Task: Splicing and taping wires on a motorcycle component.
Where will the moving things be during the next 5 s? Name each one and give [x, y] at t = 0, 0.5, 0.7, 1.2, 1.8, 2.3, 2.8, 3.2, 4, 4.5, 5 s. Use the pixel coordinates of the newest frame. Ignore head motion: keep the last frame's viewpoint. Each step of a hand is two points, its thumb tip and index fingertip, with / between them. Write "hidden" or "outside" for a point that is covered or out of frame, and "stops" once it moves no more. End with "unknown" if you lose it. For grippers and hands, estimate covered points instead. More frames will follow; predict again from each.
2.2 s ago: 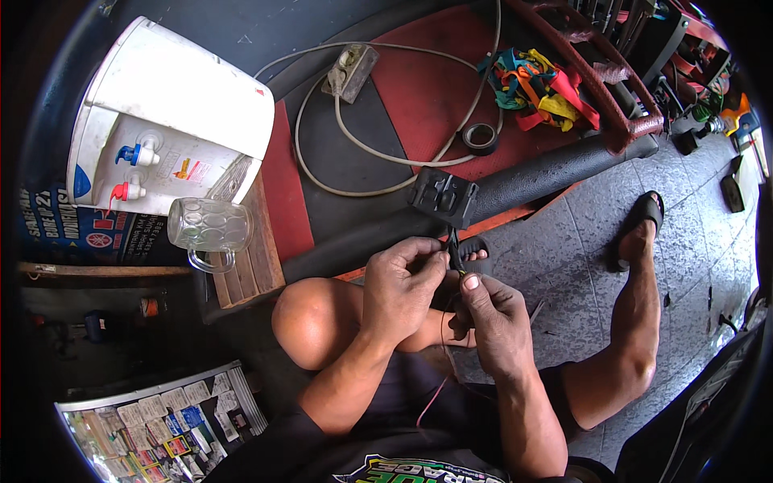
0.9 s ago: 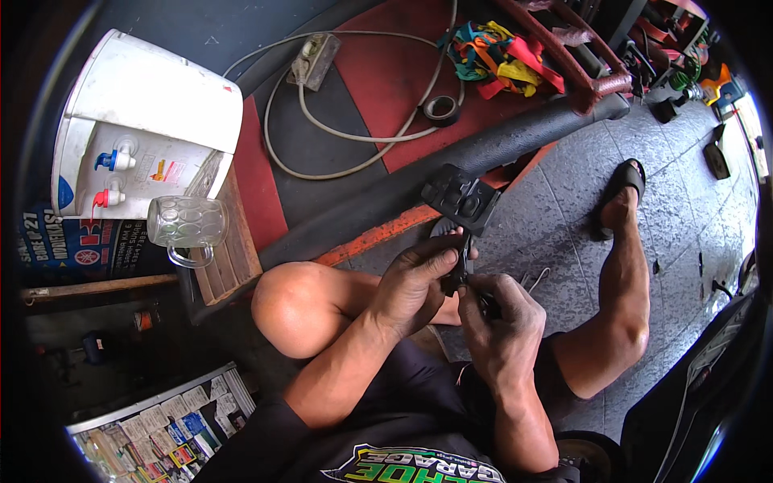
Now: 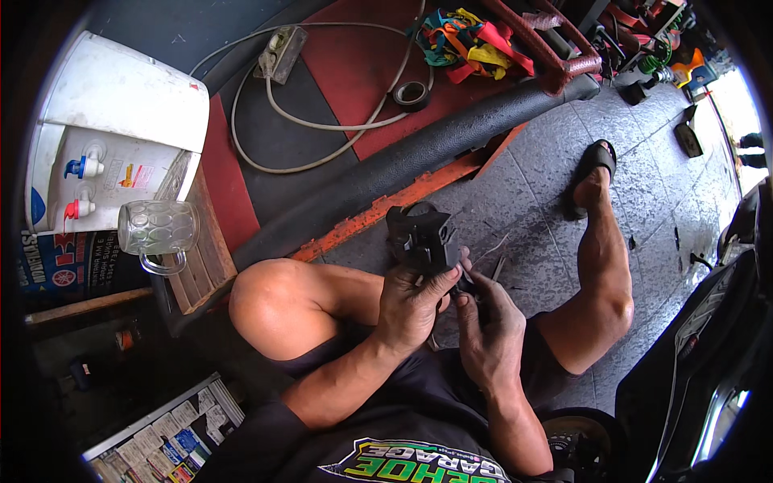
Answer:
black handlebar switch with wire harness: [423, 239] [417, 247] [426, 260] [433, 259] [415, 263] [419, 294] [395, 266] [388, 266] [401, 261] [400, 265] [408, 257]
left hand: [451, 263]/[459, 249] [448, 273]/[454, 260] [451, 280]/[455, 267] [450, 294]/[461, 276] [443, 297]/[460, 286] [440, 297]/[456, 277] [438, 299]/[449, 272] [428, 290]/[441, 263] [432, 283]/[444, 259] [437, 294]/[447, 275] [433, 286]/[455, 273]
right hand: [468, 297]/[475, 281] [466, 297]/[469, 290] [461, 296]/[463, 295] [471, 309]/[473, 311] [451, 337]/[470, 327] [469, 314]/[475, 321] [461, 325]/[479, 320] [471, 324]/[483, 315] [451, 311]/[454, 299] [450, 318]/[461, 301] [458, 332]/[472, 312]

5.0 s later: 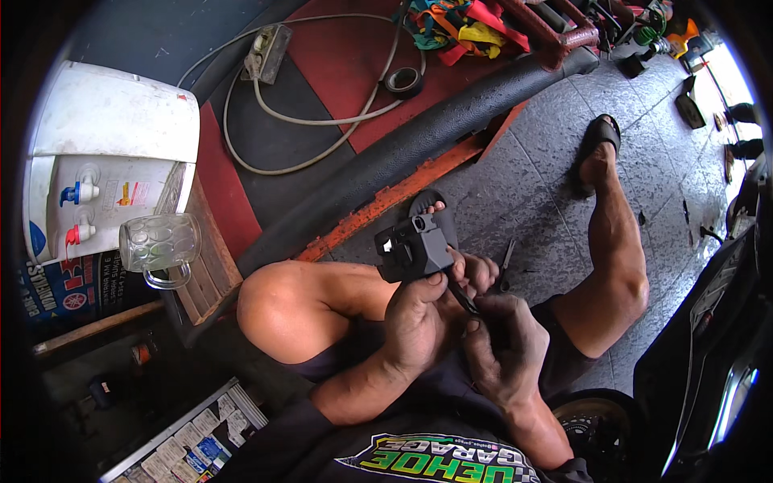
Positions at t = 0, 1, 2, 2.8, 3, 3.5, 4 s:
black handlebar switch with wire harness: [413, 250] [394, 256] [410, 240] [415, 235] [417, 239] [423, 224] [458, 232]
red cloth rag: [496, 23] [496, 23] [496, 23] [496, 23] [505, 32] [560, 39] [519, 302]
left hand: [441, 278]/[462, 263] [384, 228]/[402, 229] [372, 193]/[409, 211] [403, 207]/[412, 206] [404, 209]/[408, 209] [394, 177]/[419, 190] [420, 203]/[457, 213]
right hand: [470, 323]/[483, 301] [482, 51]/[500, 3] [595, 89]/[592, 91] [591, 173]/[582, 155] [525, 65]/[526, 50] [575, 2]/[564, 5] [522, 307]/[524, 274]

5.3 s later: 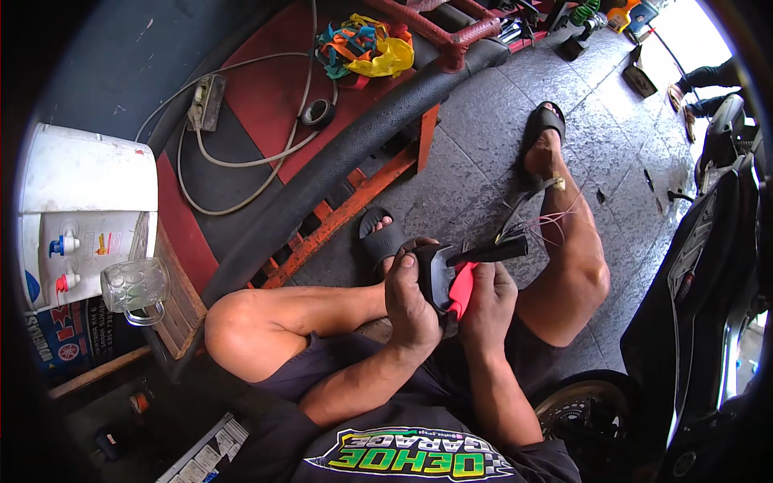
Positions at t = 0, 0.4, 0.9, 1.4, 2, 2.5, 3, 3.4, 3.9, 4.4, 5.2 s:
black handlebar switch with wire harness: [436, 278] [433, 272] [433, 266] [429, 276] [398, 264] [316, 270] [271, 264] [288, 254] [357, 271] [414, 276] [408, 300]
red cloth rag: [460, 290] [449, 290] [465, 287] [508, 249] [436, 267] [365, 112] [332, 118] [330, 97] [325, 101] stops
left hand: [404, 257]/[434, 247] [406, 258]/[433, 247] [414, 257]/[421, 239] [435, 281]/[421, 252] [360, 259]/[379, 228] [256, 274]/[304, 230] [279, 277]/[251, 229] [306, 275]/[263, 227] [383, 295]/[336, 251] [430, 292]/[426, 263] [402, 272]/[425, 274]
right hand: [483, 257]/[466, 269] [447, 292]/[449, 286] [477, 271]/[464, 284] [505, 227]/[502, 251] [444, 247]/[450, 258] [372, 111]/[376, 99] [364, 147]/[328, 114] [367, 123]/[348, 92] [445, 203]/[409, 119] [441, 233]/[443, 220] [466, 211]/[463, 207]

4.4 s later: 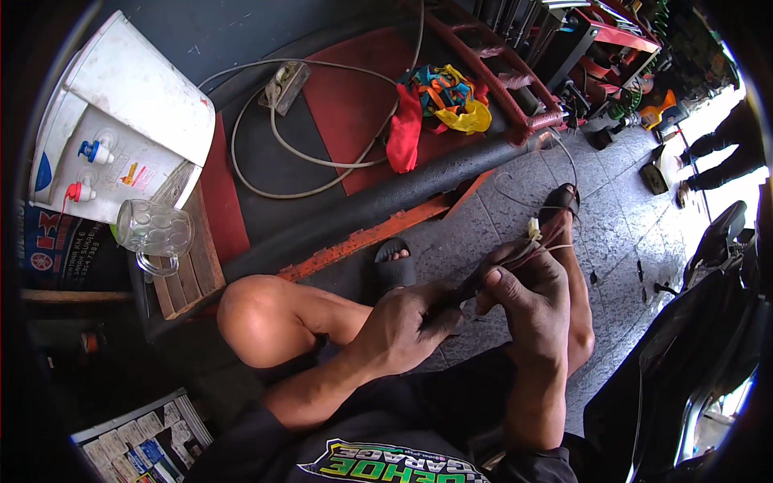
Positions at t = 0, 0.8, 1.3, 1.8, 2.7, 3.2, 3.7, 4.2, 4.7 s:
black handlebar switch with wire harness: [451, 302] [442, 321] [448, 334] [447, 323] [441, 357] [447, 333] [451, 329] stops
left hand: [454, 320]/[454, 296] [443, 296]/[457, 303] [458, 328]/[471, 331] [450, 324]/[458, 322] [449, 323]/[453, 343] [451, 334]/[450, 335] [453, 333]/[449, 331] [450, 330]/[446, 332] [448, 328]/[439, 326]
right hand: [492, 271]/[491, 262] [509, 259]/[504, 256] [489, 281]/[487, 271] [474, 302]/[475, 285] [468, 321]/[465, 298] [463, 322]/[465, 330] [463, 323]/[461, 329] [464, 325]/[469, 334] [461, 316]/[468, 325]

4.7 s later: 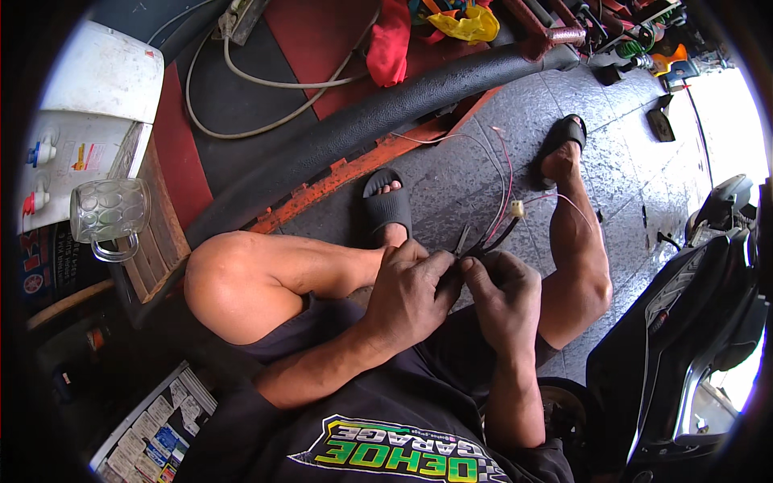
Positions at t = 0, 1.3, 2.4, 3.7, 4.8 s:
black handlebar switch with wire harness: [457, 275] [443, 280] [433, 306] [429, 316] [436, 336]
red cloth rag: [389, 45] [414, 12] [437, 55] stops
roll of black electrical tape: hidden [385, 57] [458, 303] [459, 308] [431, 311]
left hand: [453, 276]/[442, 274] [458, 303]/[451, 271] [445, 318]/[428, 288] [443, 329]/[438, 296] [444, 319]/[449, 316]
right hand: [468, 262]/[476, 271] [454, 16]/outside [456, 321]/[462, 307] [455, 313]/[463, 308] [458, 326]/[464, 306]

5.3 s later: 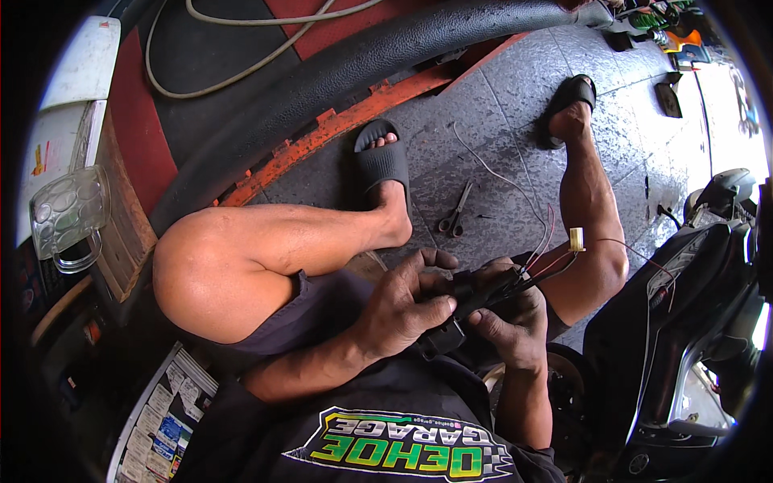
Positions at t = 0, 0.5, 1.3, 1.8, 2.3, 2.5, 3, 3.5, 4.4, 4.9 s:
black handlebar switch with wire harness: [446, 331] [446, 331] [460, 330] [460, 331] [473, 346] [464, 317] [449, 316] [432, 300] [450, 319] [444, 335]
roll of black electrical tape: [452, 287] [451, 291] [451, 286] [449, 283] [470, 329] [477, 315] [477, 307] [479, 300] [483, 292] [474, 259]
left hand: [446, 302]/[452, 268] [457, 296]/[468, 281] [457, 308]/[455, 272] [444, 302]/[449, 259] [453, 349]/[472, 304] [448, 329]/[472, 303] [464, 324]/[463, 277] [445, 315]/[450, 272] [449, 300]/[464, 272] [457, 298]/[471, 284]
right hand: [471, 316]/[478, 282] [470, 321]/[484, 289] [479, 319]/[497, 300] [478, 310]/[494, 295] [489, 298]/[494, 283] [518, 291]/[503, 282] [453, 322]/[468, 308] [464, 315]/[476, 300] [480, 303]/[488, 287] [484, 282]/[476, 271]

